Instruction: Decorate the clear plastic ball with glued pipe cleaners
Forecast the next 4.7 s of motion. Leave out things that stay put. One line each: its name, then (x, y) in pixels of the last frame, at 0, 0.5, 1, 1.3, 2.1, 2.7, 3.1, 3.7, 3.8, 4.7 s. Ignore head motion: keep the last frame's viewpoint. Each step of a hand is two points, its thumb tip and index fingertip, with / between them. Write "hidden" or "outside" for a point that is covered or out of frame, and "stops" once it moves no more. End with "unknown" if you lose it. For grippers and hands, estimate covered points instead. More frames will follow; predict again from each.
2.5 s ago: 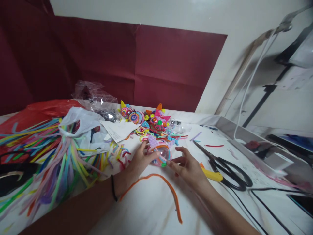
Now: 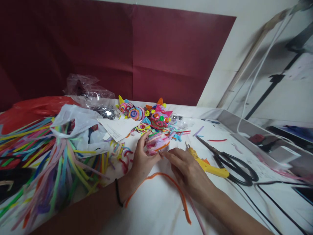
clear plastic ball decorated with pipe cleaners: (157, 144) (159, 144) (163, 144) (165, 147) (159, 135) (157, 123) (155, 124) (156, 129) stops
yellow hot glue gun: (205, 165) (205, 165) (205, 165) (202, 162) (198, 116) (188, 105) (182, 116) (178, 126) (178, 126) (177, 128)
left hand: (162, 153)/(150, 133) (163, 146)/(155, 134) (164, 144)/(157, 133) (166, 147)/(159, 137) (159, 136)/(155, 127) (158, 125)/(151, 116) (157, 128)/(150, 118) (158, 134)/(154, 122) (158, 135)/(154, 123) (157, 136)/(153, 132)
right hand: (175, 162)/(159, 155) (200, 157)/(189, 154) (249, 175)/(234, 168) (217, 172)/(203, 160) (190, 129)/(192, 132) (184, 119)/(179, 121) (184, 131)/(178, 131) (179, 138)/(174, 136) (180, 138)/(174, 136) (180, 140)/(177, 143)

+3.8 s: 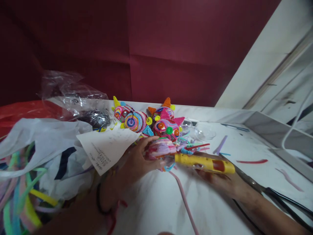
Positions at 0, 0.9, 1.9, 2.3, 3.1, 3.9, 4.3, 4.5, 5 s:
yellow hot glue gun: (203, 163) (202, 167) (200, 168) stops
left hand: (165, 163)/(158, 138) (164, 162)/(157, 156) (162, 160)/(163, 159) (162, 162)/(161, 160) (162, 161)/(163, 160) stops
right hand: (202, 173)/(190, 164) (203, 178)/(195, 175) (199, 178)/(191, 171) (198, 178)/(192, 175) (198, 177)/(193, 175) (198, 177)/(193, 176) (197, 179)/(192, 175) (197, 179)/(192, 175) (196, 177)/(189, 173)

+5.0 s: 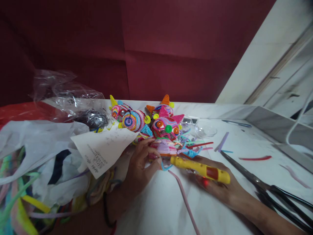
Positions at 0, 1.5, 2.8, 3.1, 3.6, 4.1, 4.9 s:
yellow hot glue gun: (200, 168) (197, 169) (202, 169) (207, 169) (209, 169) (225, 194) (222, 206)
left hand: (159, 160)/(160, 160) (159, 160)/(155, 152) (159, 159)/(153, 150) (160, 159)/(152, 150) (159, 159)/(153, 149) (159, 157)/(152, 148) (161, 156)/(154, 141)
right hand: (196, 178)/(189, 173) (198, 178)/(186, 172) (200, 176)/(197, 178) (205, 175)/(204, 180) (204, 176)/(204, 178) (222, 196)/(219, 189) (237, 199)/(229, 184)

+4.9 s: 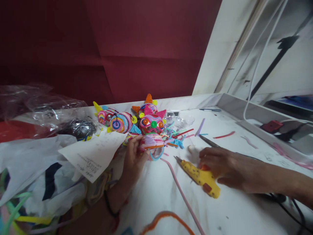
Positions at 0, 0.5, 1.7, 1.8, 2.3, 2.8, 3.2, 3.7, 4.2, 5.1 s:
yellow hot glue gun: (200, 177) (216, 170) stops
right hand: (210, 169)/(204, 159) (171, 152)/(164, 138) (153, 152)/(152, 133) (153, 152)/(152, 133) (152, 151)/(151, 134) (153, 151)/(151, 134) (153, 152)/(152, 135) (153, 151)/(151, 135) (156, 152)/(155, 132) (161, 152)/(157, 135)

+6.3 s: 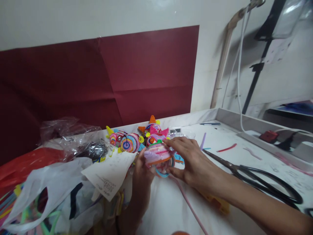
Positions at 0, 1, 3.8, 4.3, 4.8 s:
long pink pipe cleaner: (188, 203) (188, 203) (165, 165) (165, 166) (155, 170)
left hand: (154, 163)/(148, 150) (145, 158)/(143, 148) (148, 163)/(146, 154) (153, 165)/(150, 157) (151, 167)/(146, 157)
right hand: (170, 166)/(161, 145) (182, 154)/(176, 144) (168, 169)/(169, 175) (167, 171)/(167, 177) (164, 179)/(157, 172)

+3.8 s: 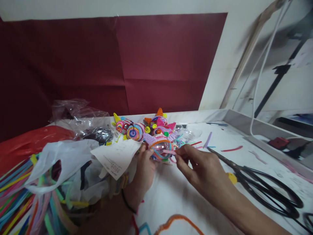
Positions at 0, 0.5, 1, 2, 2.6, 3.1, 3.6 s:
long pink pipe cleaner: (174, 153) (173, 154) (163, 157) hidden hidden hidden hidden
left hand: (155, 150)/(153, 142) (160, 153)/(157, 146) (157, 155)/(153, 145) (159, 152)/(152, 142) (160, 153)/(154, 144) (162, 153)/(159, 144) (164, 153)/(161, 145)
right hand: (177, 157)/(177, 162) (176, 158)/(174, 164) (172, 165)/(164, 158) (174, 164)/(163, 160) (174, 163)/(164, 162) (173, 165)/(165, 166) (173, 165)/(165, 168)

